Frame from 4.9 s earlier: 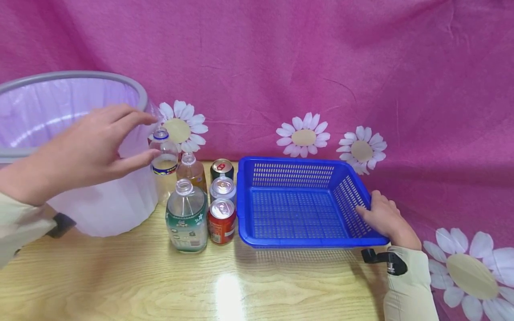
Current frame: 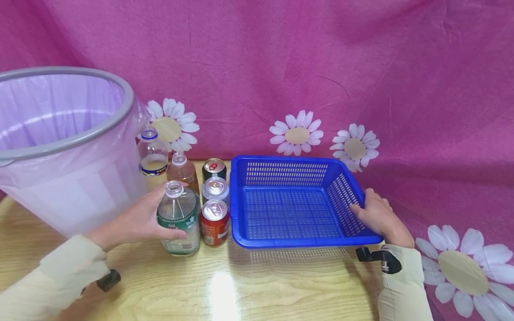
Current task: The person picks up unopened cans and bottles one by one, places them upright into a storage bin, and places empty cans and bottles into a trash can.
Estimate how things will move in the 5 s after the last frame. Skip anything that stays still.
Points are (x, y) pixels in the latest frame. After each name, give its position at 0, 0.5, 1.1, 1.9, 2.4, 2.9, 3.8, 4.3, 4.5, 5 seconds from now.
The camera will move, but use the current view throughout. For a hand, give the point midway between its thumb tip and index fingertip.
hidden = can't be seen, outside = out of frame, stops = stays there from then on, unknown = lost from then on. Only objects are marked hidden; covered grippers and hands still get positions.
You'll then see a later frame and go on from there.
large clear plastic bottle with green label: (178, 222) (178, 222) (178, 223) (176, 225) (176, 225) (173, 219) (169, 212) (172, 210) (171, 208) (172, 205)
left hand: (193, 208) (193, 207) (192, 208) (191, 210) (190, 209) (188, 205) (187, 199) (190, 198) stops

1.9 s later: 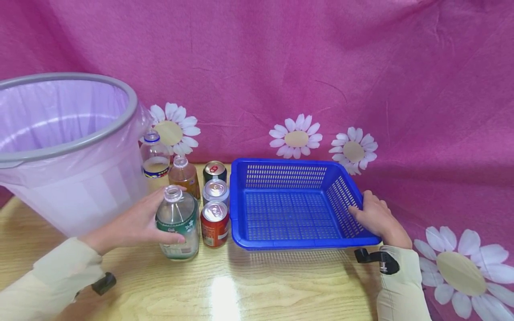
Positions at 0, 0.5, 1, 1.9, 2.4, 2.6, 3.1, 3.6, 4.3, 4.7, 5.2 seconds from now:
large clear plastic bottle with green label: (177, 226) (178, 226) (175, 221) (171, 213) (174, 211) (174, 210) (174, 206) (174, 201) (171, 191) (165, 182) (157, 173)
left hand: (192, 212) (191, 210) (189, 206) (188, 201) (192, 200) (192, 199) (193, 198) (192, 193) (189, 184) (184, 175) (178, 167)

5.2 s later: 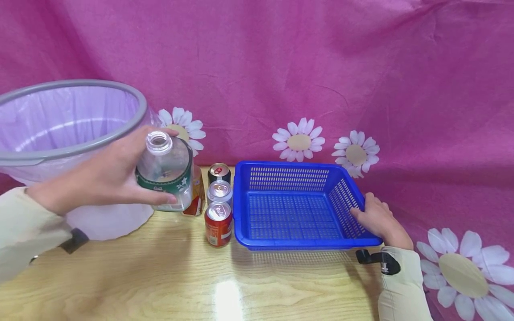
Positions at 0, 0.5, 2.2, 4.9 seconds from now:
large clear plastic bottle with green label: (165, 175) (160, 165) (136, 129) hidden
left hand: (186, 169) (178, 162) (151, 127) unknown

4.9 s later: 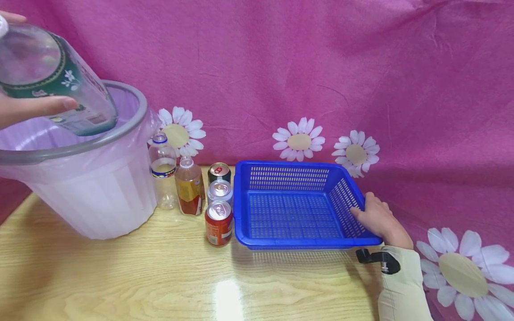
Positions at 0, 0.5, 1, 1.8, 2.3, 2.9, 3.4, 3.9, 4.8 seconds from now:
large clear plastic bottle with green label: hidden hidden (61, 103) (67, 114) (72, 120) (76, 126) stops

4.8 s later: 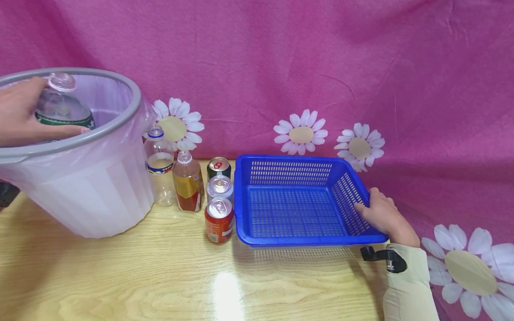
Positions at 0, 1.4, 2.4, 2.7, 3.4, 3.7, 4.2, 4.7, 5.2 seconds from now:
left hand: (83, 110) (83, 110) (82, 106) (77, 100) (76, 94) (74, 91) (74, 91) (79, 88) (91, 89)

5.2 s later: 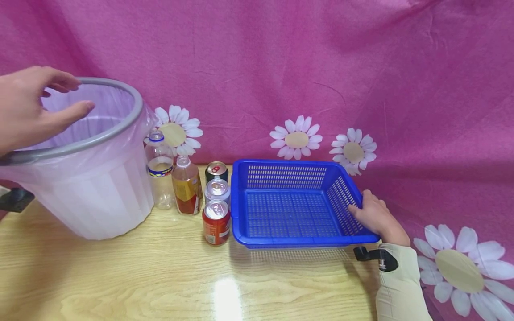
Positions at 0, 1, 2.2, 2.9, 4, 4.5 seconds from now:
left hand: (96, 97) (127, 110) (160, 128) (188, 141) (192, 154) (195, 159)

